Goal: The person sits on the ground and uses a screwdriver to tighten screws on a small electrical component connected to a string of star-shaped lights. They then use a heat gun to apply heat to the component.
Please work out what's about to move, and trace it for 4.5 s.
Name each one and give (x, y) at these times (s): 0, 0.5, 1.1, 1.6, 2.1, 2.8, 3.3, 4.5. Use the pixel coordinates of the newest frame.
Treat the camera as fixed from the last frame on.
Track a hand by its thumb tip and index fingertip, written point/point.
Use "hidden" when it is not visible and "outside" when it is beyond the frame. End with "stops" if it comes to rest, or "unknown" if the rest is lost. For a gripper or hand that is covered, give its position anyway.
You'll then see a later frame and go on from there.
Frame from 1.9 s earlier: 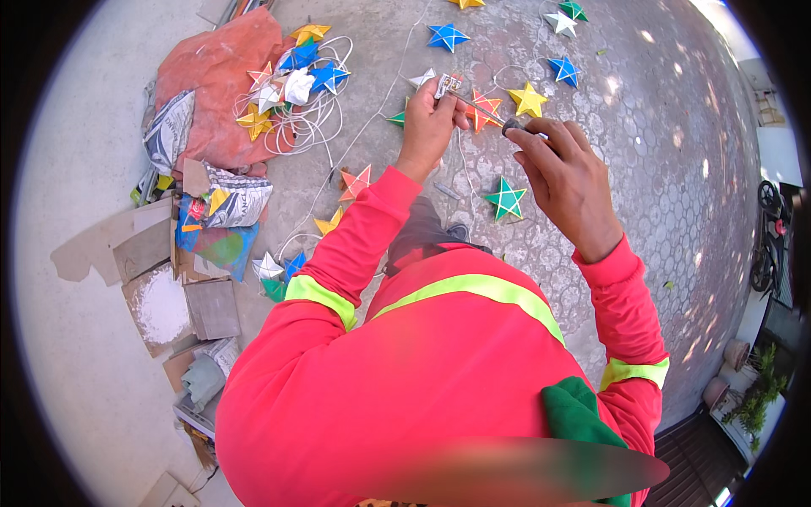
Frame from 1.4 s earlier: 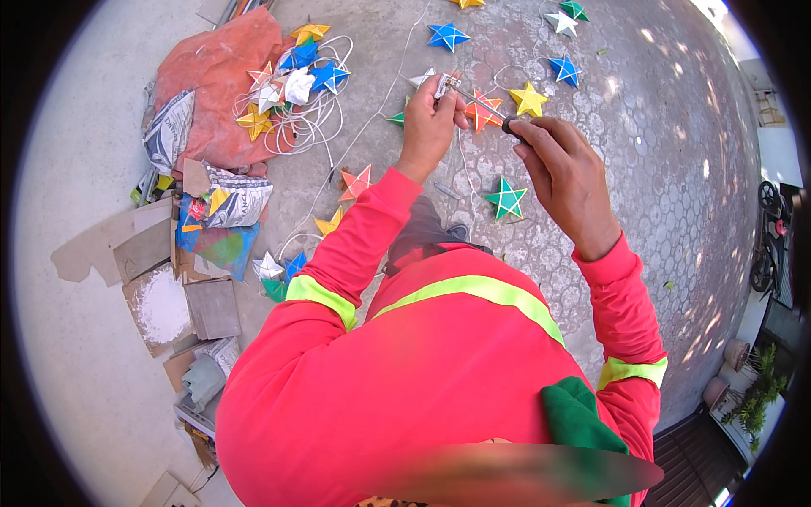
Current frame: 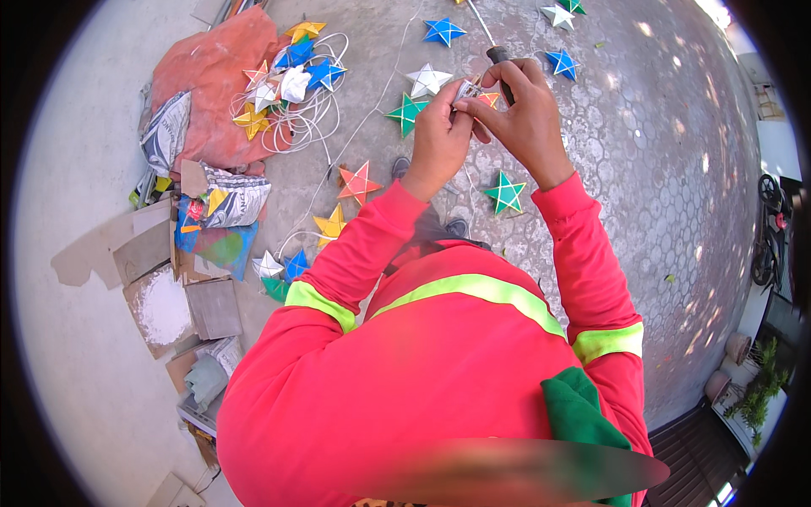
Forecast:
black and orange screwdriver: (495, 51) (485, 50) (489, 52) (486, 60) (483, 59) (500, 73) (495, 75) (516, 149)
white electrical plug with cord: (466, 91) (460, 92) (464, 92) (471, 97) (474, 99) (471, 97) (467, 102) (436, 86)
left hand: (471, 103)/(476, 83) (474, 98)/(477, 82) (474, 101)/(483, 87) (481, 107)/(492, 91) (477, 110)/(487, 95) (475, 108)/(480, 89) (469, 111)/(479, 98) (443, 96)/(449, 84)
right hand: (469, 103)/(493, 83) (476, 90)/(486, 78) (481, 88)/(488, 78) (485, 91)/(482, 83) (491, 87)/(488, 81) (485, 105)/(492, 102) (487, 107)/(491, 106) (524, 179)/(528, 147)

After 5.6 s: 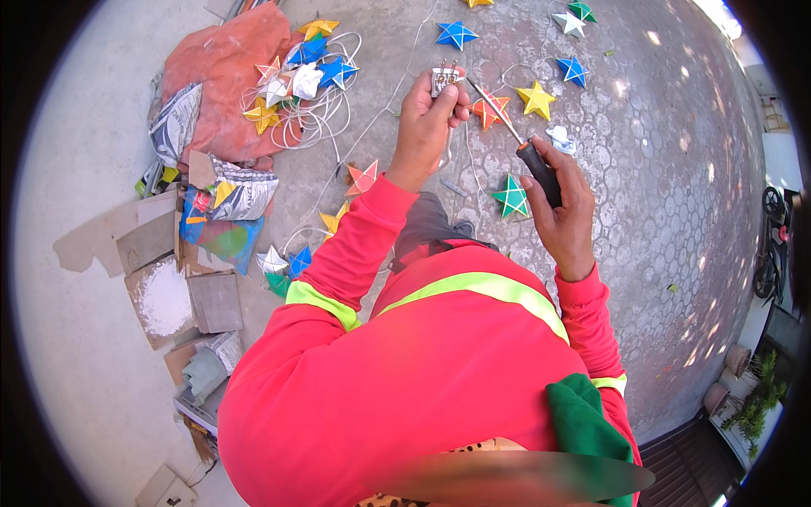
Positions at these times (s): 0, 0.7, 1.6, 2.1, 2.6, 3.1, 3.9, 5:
black and orange screwdriver: (523, 147) (528, 144) (522, 144) (518, 144) (512, 147) (506, 148) (542, 136) (474, 193)
white electrical plug with cord: (445, 80) (450, 77) (454, 75) (445, 80) (433, 83) (430, 87) (427, 82) (472, 124)
left hand: (452, 88)/(459, 76) (459, 85)/(461, 75) (461, 87)/(468, 76) (456, 90)/(462, 76) (448, 88)/(455, 75) (447, 92)/(452, 78) (428, 94)/(432, 84) (467, 135)/(465, 129)
right hand: (529, 178)/(538, 141) (532, 176)/(540, 139) (530, 175)/(534, 143) (532, 175)/(533, 143) (529, 173)/(531, 145) (526, 175)/(525, 140) (544, 172)/(549, 146) (465, 211)/(473, 205)

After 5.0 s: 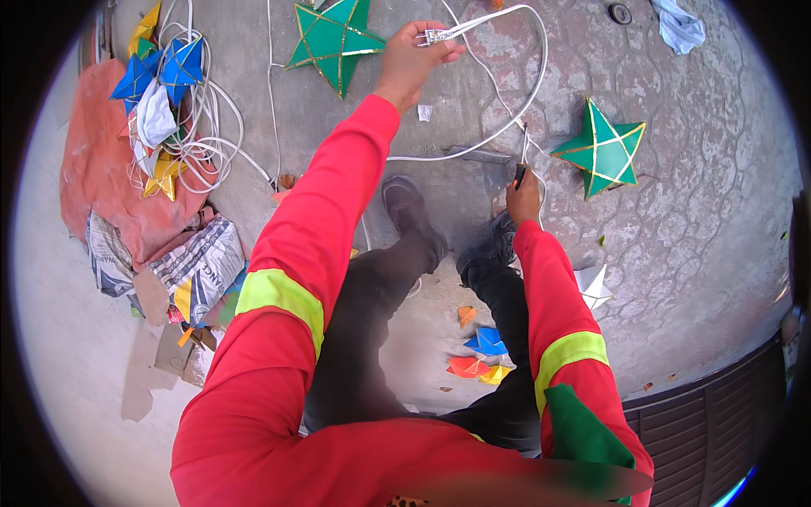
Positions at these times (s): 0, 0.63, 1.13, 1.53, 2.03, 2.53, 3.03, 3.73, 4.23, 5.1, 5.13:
black and orange screwdriver: (522, 165) (505, 170) stops
white electrical plug with cord: (432, 37) outside outside outside outside (421, 5) outside (384, 8) (408, 95) (411, 69) (417, 80)
grey utility knife: (476, 155) (476, 155) (476, 155) (476, 155) (476, 155) (476, 155) (557, 206) (572, 247) (530, 214) (485, 264) (493, 241)
left hand: (451, 42)/(440, 28) (433, 65)/(405, 49) unknown
right hand: (511, 184)/(525, 166) (544, 247)/(549, 233) (513, 324)/(516, 312) (427, 482)/(427, 466) (495, 220)/(500, 214) (492, 156)/(487, 147) (582, 221)/(579, 207) (560, 269)/(571, 218) (526, 233)/(538, 173) (480, 255)/(533, 174) (492, 238)/(532, 178)

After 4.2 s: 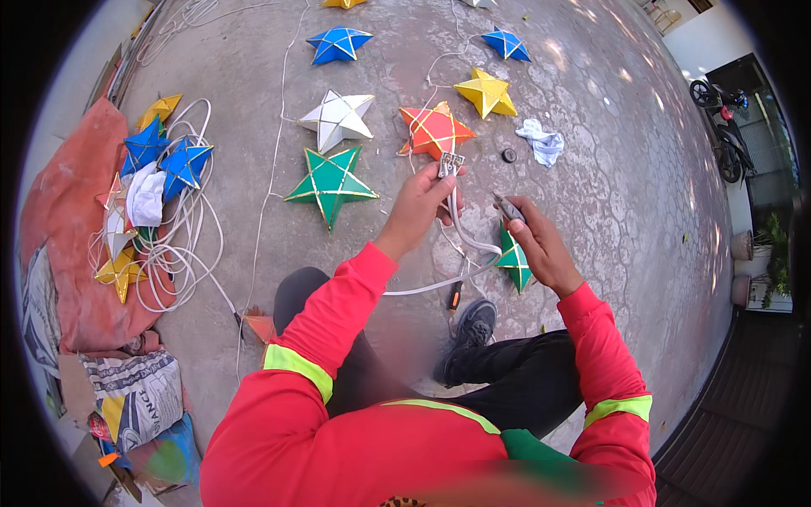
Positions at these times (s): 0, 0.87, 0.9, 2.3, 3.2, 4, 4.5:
white electrical plug with cord: (450, 165) (451, 153) (455, 156) (469, 165) (483, 168) (475, 178) (462, 167)
grey utility knife: (511, 212) (509, 205) (504, 211) (494, 183) (509, 186) (504, 193) (493, 196)
left hand: (450, 178)/(462, 171) (446, 162)/(457, 160) (449, 167)/(461, 167) (460, 169)/(473, 181) (478, 172)/(483, 190) (470, 181)/(473, 198) (458, 173)/(468, 187)
right hand: (513, 222)/(504, 207) (507, 199)/(511, 173) (502, 214)/(508, 188) (490, 196)/(501, 172) (502, 195)/(515, 179) (501, 203)/(514, 183) (489, 209)/(497, 189)

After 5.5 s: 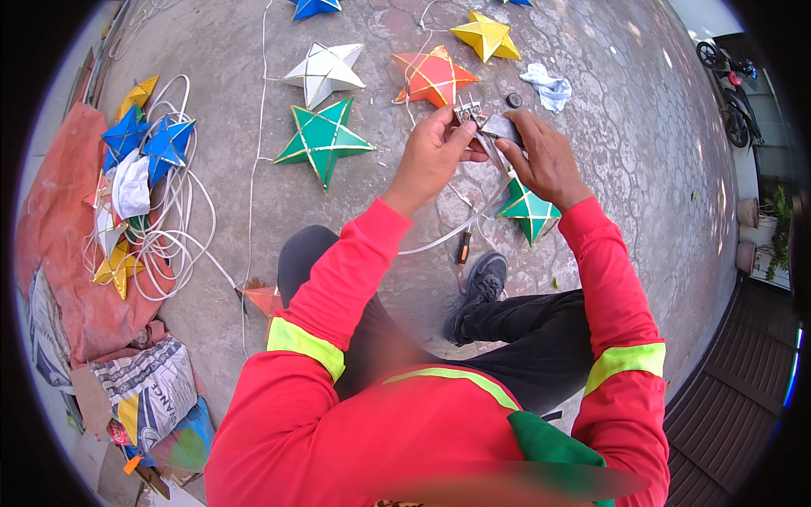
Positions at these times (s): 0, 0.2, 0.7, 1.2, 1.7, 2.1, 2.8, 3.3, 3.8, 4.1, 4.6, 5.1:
white electrical plug with cord: (469, 114) (466, 115) (463, 115) (458, 117) (471, 125) (462, 119) (469, 120) (465, 116) (466, 124) (468, 131) (484, 130) (468, 125)
grey utility knife: (502, 128) (499, 128) (498, 127) (584, 111) (507, 125) (532, 121) (502, 133) (500, 131) (514, 139) (494, 157) (512, 128) (493, 150)
left hand: (473, 124)/(482, 118) (472, 127)/(477, 118) (470, 123)/(471, 125) (462, 128)/(475, 118) (476, 133)/(480, 131) (467, 129)/(477, 124) (469, 130)/(469, 132) (467, 128)/(474, 123) (469, 130)/(475, 134) (473, 137)/(475, 144) (474, 140)/(472, 122) (472, 131)/(478, 132)
right hand: (500, 142)/(508, 118) (499, 144)/(505, 118) (504, 137)/(513, 116) (573, 103)/(565, 109) (488, 132)/(500, 116) (498, 131)/(511, 113) (489, 149)/(504, 123) (489, 146)/(500, 122) (506, 146)/(492, 115) (508, 148)/(487, 129) (487, 132)/(488, 134) (503, 146)/(484, 122)

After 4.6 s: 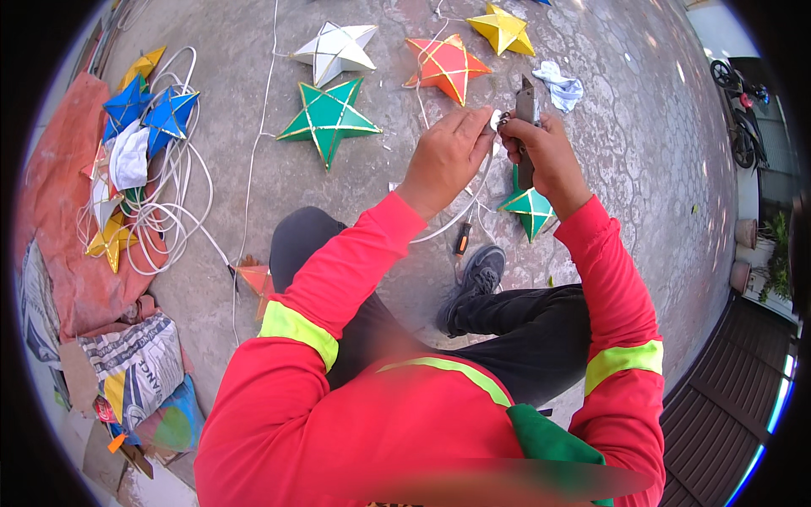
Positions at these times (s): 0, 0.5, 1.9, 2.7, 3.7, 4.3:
white electrical plug with cord: (498, 120) (482, 114) (476, 116) (477, 112) (396, 117) (350, 194)
grey utility knife: (526, 120) (505, 141) (504, 132) (504, 133) (504, 122) (424, 210)
left hand: (487, 129)/(487, 110) (486, 120)/(491, 121) (473, 119)/(483, 124) (474, 115)/(486, 121) (400, 120)/(405, 121) (343, 197)/(347, 202)
right hand: (500, 122)/(501, 125) (516, 138)/(499, 112) (501, 141)/(489, 106) (502, 143)/(492, 115) (490, 136)/(501, 120) (437, 220)/(436, 203)

